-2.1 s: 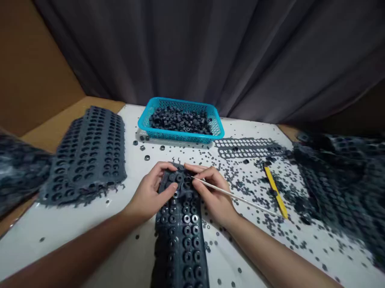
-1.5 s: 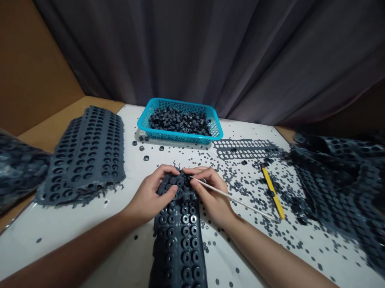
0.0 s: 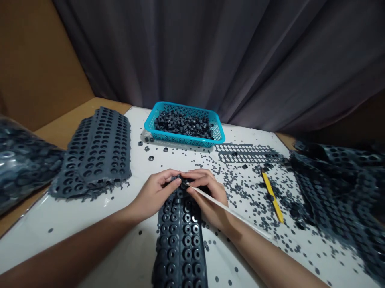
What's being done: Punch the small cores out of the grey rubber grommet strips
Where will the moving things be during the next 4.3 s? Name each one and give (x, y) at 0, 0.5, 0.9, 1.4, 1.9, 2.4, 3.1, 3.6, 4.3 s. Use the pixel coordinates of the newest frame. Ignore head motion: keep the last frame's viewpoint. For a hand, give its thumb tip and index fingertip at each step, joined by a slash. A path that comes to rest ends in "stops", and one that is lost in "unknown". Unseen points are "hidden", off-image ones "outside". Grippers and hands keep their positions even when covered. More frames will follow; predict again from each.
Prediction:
thin white poking stick: (230, 210) (230, 218) (229, 223) (225, 238) (235, 216) (232, 214) (231, 226) (236, 210) (234, 235)
right hand: (190, 188)/(191, 189) (188, 191)/(189, 191) (188, 191)/(185, 192) (188, 189)/(182, 191) (197, 181)/(194, 181) (191, 189)/(190, 191) (196, 182)/(192, 181) (193, 189)/(193, 191) (189, 189)/(185, 190)

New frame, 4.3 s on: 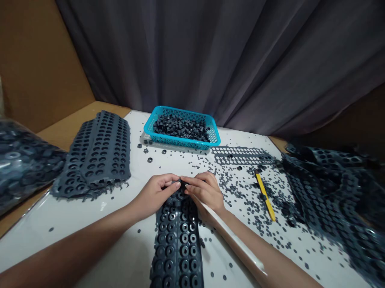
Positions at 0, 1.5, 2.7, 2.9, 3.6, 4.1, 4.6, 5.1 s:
grey rubber grommet strip: (177, 234) (177, 228) (178, 224) (178, 220) (177, 222) stops
thin white poking stick: (227, 230) (227, 212) (229, 197) (229, 198) (222, 213) (224, 211) (222, 225) (220, 227)
left hand: (181, 182)/(186, 183) (179, 184)/(185, 169) (179, 185)/(185, 169) (176, 183)/(176, 156) (176, 184)/(183, 165) (175, 178)/(181, 166) (177, 177)/(182, 166) (178, 178)/(183, 166)
right hand: (186, 189)/(182, 189) (190, 186)/(188, 187) (203, 171)/(201, 171) (205, 172)/(203, 172) (184, 190)/(183, 190) (186, 190)/(184, 190) (183, 189)/(180, 187) (186, 184)/(181, 183)

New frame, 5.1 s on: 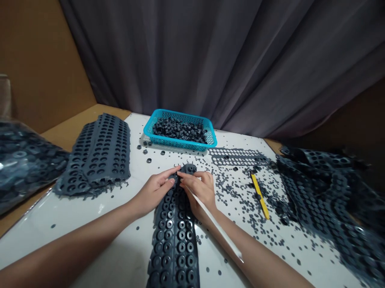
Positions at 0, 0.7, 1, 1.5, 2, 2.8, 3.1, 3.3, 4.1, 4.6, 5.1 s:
thin white poking stick: (215, 222) (227, 194) (225, 198) (217, 209) (217, 223) (227, 184) (235, 207) (213, 285) outside (203, 270) (235, 252)
left hand: (176, 178)/(181, 166) (173, 174)/(181, 168) (170, 179)/(177, 163) (172, 183)/(178, 163) (174, 183)/(178, 164) (172, 188)/(182, 167) (162, 188)/(170, 178) (152, 237)/(155, 238) (148, 243)/(159, 236) (146, 241)/(158, 239) (145, 241)/(155, 237)
right hand: (183, 182)/(179, 182) (199, 172)/(197, 172) (194, 177)/(191, 176) (182, 193)/(179, 191) (179, 192)/(175, 190) (204, 168)/(202, 169) (195, 201)/(194, 204) (168, 258)/(166, 254) (162, 248)/(161, 244) (164, 237)/(163, 234) (201, 211)/(202, 210)

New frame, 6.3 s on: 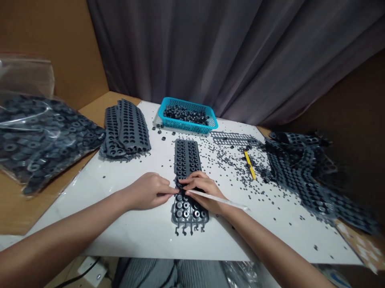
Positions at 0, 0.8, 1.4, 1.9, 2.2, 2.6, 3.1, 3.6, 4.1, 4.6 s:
thin white poking stick: (217, 198) (228, 192) (219, 212) (216, 217) (240, 203) (222, 223) (222, 235) (238, 217) (226, 229) (220, 253)
left hand: (170, 193)/(178, 195) (171, 192)/(179, 195) (171, 197)/(178, 199) (170, 198)/(177, 202) (173, 196)/(177, 199) (172, 210)/(180, 207) (170, 211)/(178, 210) (173, 205)/(175, 207) (178, 206)/(178, 206) (177, 206)/(176, 203)
right hand: (187, 193)/(185, 193) (201, 171)/(199, 173) (186, 200)/(185, 199) (188, 190)/(182, 192) (200, 188)/(198, 187) (187, 208)/(184, 207) (185, 206)/(184, 207) (202, 194)/(200, 195) (188, 216)/(186, 215) (187, 209)/(184, 210)

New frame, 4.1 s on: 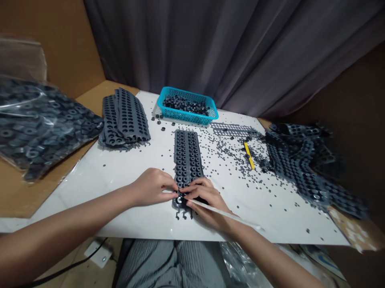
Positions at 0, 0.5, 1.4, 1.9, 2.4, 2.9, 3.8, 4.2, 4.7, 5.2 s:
thin white poking stick: (224, 213) (218, 234) (221, 188) (222, 193) (221, 211) (232, 207) (221, 254) (240, 216) (270, 172) (279, 178)
left hand: (177, 193)/(178, 193) (177, 193)/(176, 191) (179, 185)/(176, 187) (178, 184)/(176, 188) (176, 184)/(176, 189) (175, 196)/(175, 196) (175, 198)/(171, 185) (175, 199)/(171, 186) (179, 202)/(180, 200) (183, 189)/(184, 195)
right hand: (187, 201)/(186, 201) (187, 195)/(184, 197) (189, 190)/(188, 189) (190, 190)/(187, 189) (190, 191)/(186, 195) (195, 199)/(193, 199) (186, 207)/(184, 210) (210, 176)/(209, 175) (246, 159)/(245, 161) (248, 161)/(246, 162)

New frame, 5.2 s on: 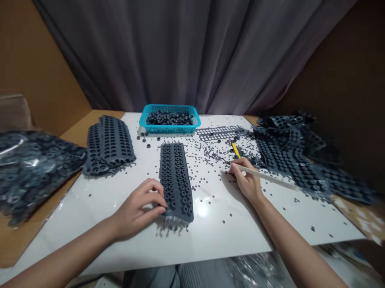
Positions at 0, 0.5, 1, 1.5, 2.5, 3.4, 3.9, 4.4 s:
grey rubber grommet strip: (175, 179) (210, 167) (252, 144) (270, 124) (233, 149) (293, 160) (310, 166) (326, 137)
thin white poking stick: (265, 177) (281, 179) (320, 127) (348, 85) (266, 151) (263, 143) (261, 139) (287, 111)
left hand: (163, 208)/(167, 214) (247, 150)/(244, 153) (221, 159)/(222, 152) (232, 147)/(229, 143) (217, 149)/(217, 143) (100, 151)/(98, 156) unknown
right hand: (232, 164)/(231, 166) (262, 165)/(252, 163) (312, 109)/(337, 112) (309, 92)/(327, 94) (265, 144)/(274, 147) unknown

